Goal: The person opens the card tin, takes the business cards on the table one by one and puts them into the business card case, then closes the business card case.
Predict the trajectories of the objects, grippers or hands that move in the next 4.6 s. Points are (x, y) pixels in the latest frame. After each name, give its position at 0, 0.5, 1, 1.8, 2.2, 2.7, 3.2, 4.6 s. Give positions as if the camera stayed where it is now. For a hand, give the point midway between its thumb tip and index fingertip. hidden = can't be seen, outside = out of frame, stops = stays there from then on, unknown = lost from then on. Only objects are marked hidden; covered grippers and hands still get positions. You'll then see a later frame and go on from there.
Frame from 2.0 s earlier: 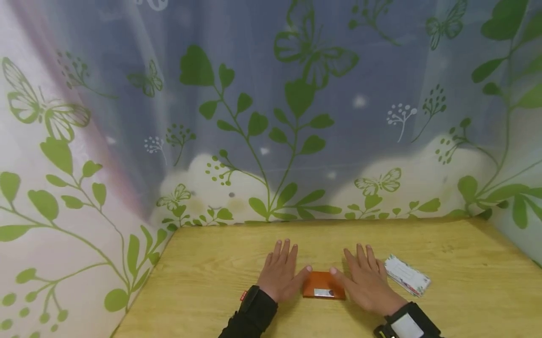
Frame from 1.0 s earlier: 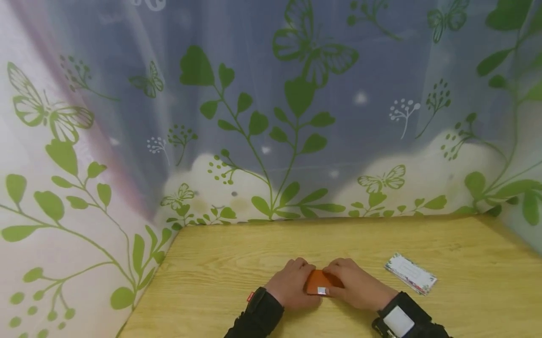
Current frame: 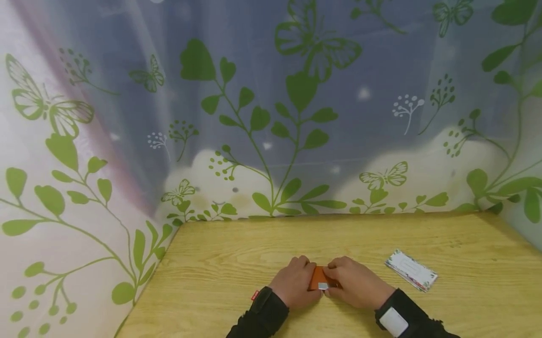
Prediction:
orange-brown card case with shiny blue interior: (323, 279) (322, 278) (325, 278) (328, 279) (328, 276) (328, 271) stops
left hand: (315, 274) (316, 274) (316, 274) (317, 267) (317, 267) (316, 263) (316, 261) (316, 265)
right hand: (322, 278) (322, 277) (321, 273) (324, 260) (323, 252) (324, 248) (334, 244) (336, 246)

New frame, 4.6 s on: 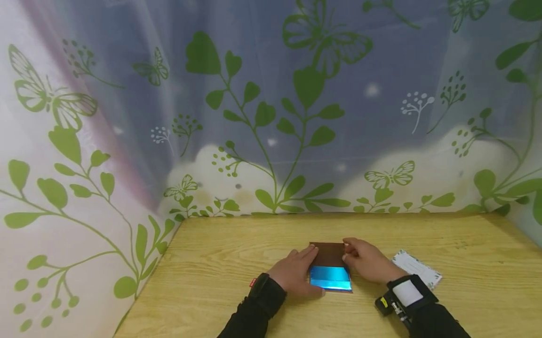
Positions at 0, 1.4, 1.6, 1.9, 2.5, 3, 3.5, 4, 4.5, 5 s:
white business card with small leaf print: (418, 269) (399, 269) (399, 266) (391, 241) (373, 245) (351, 252) (339, 262) (336, 261) (333, 260) (332, 265)
right hand: (339, 245) (386, 256) (387, 249) (388, 235) (370, 226) (346, 240) (337, 253) (333, 252) (329, 250) (329, 257)

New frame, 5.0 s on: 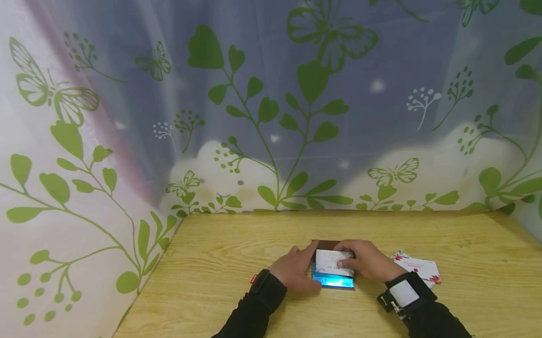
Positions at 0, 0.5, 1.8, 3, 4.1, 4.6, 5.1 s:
white business card with red flowers: (420, 269) (420, 269) (420, 269) (420, 269) (420, 269) (420, 269) (394, 273)

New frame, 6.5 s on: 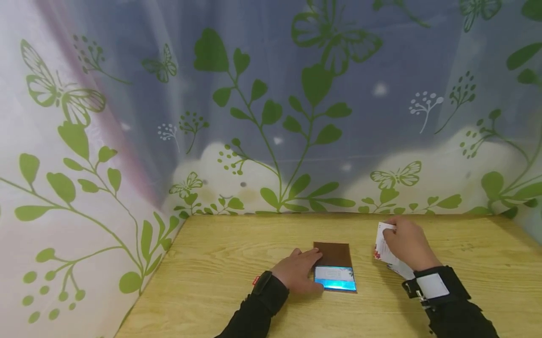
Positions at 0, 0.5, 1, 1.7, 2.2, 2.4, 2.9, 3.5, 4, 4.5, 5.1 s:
white business card with red flowers: (386, 243) (362, 238) (353, 246) (349, 238) (345, 240) (342, 239) (338, 263) (335, 267) (334, 270) stops
right hand: (381, 223) (361, 230) (350, 237) (344, 234) (343, 238) (341, 235) (337, 251) (334, 256) (333, 260) (334, 265) (334, 267)

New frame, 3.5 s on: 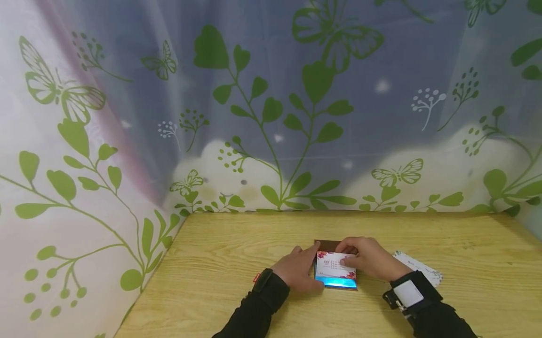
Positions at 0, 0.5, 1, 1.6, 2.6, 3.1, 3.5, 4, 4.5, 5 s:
white business card with green leafy border: (419, 269) (419, 269) (419, 269) (419, 269) hidden hidden hidden hidden (377, 246) (356, 245)
right hand: (335, 254) (334, 258) (334, 263) (334, 265) (355, 255) unknown

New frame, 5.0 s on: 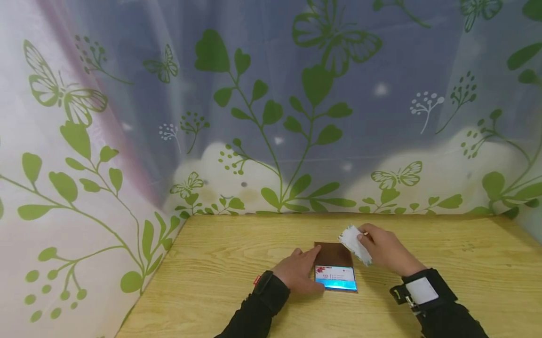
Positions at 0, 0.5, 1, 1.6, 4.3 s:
white business card with green leafy border: (356, 245) (341, 261) (337, 268) (335, 269) (335, 274)
right hand: (353, 232) (336, 251) (335, 258) (333, 260) unknown

